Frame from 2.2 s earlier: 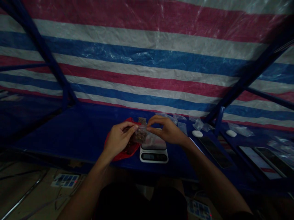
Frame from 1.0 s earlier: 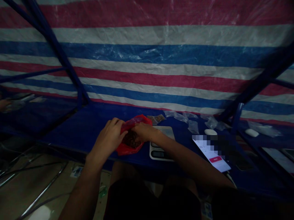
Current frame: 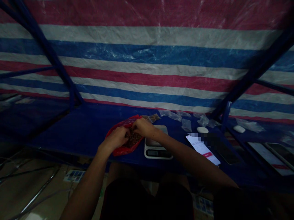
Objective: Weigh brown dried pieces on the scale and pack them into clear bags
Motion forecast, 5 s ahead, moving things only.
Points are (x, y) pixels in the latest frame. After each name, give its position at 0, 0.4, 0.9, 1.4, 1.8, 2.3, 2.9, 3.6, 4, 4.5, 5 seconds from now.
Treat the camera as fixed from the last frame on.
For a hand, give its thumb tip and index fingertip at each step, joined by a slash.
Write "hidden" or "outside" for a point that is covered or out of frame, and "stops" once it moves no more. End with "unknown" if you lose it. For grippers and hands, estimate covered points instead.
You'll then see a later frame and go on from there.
red plastic bag of brown dried pieces: (130, 136) (130, 136) (130, 136) (130, 136) (130, 136) (130, 136) (130, 136) (132, 134) (127, 131) (127, 132) (131, 129)
left hand: (126, 138)/(130, 138) (130, 138)/(131, 137) (136, 137)/(137, 136) (146, 134)/(147, 135) (157, 131)/(161, 133) (160, 132)/(163, 132) (160, 131)/(164, 124) (131, 124)/(125, 119) (120, 117)/(122, 120) (128, 133)/(131, 128) (128, 131)/(132, 132)
right hand: (136, 131)/(134, 132) (145, 126)/(142, 126) (157, 131)/(155, 132) (157, 132)/(153, 130) (166, 132)/(162, 132) (171, 134)/(167, 135) (163, 131)/(158, 130) (156, 126)/(156, 131) (138, 130)/(140, 130) (134, 132)/(132, 130) (137, 127)/(135, 130)

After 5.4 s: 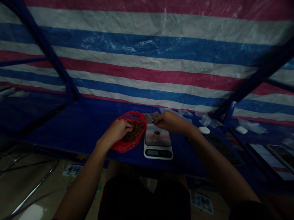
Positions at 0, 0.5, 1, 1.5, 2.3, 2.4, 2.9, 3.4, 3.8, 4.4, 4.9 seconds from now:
left hand: (132, 129)/(135, 129) (155, 127)/(160, 130) (159, 131)/(164, 131) (157, 125)/(166, 124) (154, 125)/(155, 127) (157, 128)/(159, 130) (128, 132)/(130, 128) (132, 129)/(134, 130) (134, 129)/(136, 130) (163, 131)/(164, 134) (159, 130)/(164, 132)
right hand: (158, 125)/(154, 129) (162, 129)/(158, 130) (166, 126)/(165, 128) (168, 126)/(166, 127) (165, 125)/(163, 127) (166, 124)/(164, 126) (165, 122)/(164, 125) (165, 119)/(163, 117) (165, 119)/(164, 119) (165, 120)/(164, 121) (164, 125)/(162, 127)

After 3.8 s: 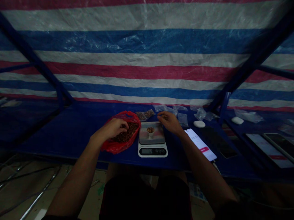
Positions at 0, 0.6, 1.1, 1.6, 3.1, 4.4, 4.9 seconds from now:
left hand: (126, 130)/(129, 131) (154, 129)/(156, 132) (151, 129)/(155, 130) (150, 128)/(155, 126) (149, 124)/(150, 122) (148, 120)/(152, 119) (146, 122)/(150, 122)
right hand: (158, 117)/(157, 116) (158, 118)/(157, 118) (156, 123)/(155, 125) (157, 125)/(154, 125) (154, 125)/(153, 126) (156, 136)/(154, 137) (149, 127)/(148, 131)

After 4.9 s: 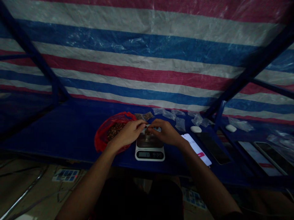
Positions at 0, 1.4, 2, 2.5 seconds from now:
left hand: (145, 125)/(149, 125) (147, 131)/(149, 130) (126, 129)/(130, 127) (124, 134)/(126, 134)
right hand: (149, 130)/(148, 133) (152, 124)/(149, 126) (155, 118)/(153, 118) (158, 120)/(156, 120)

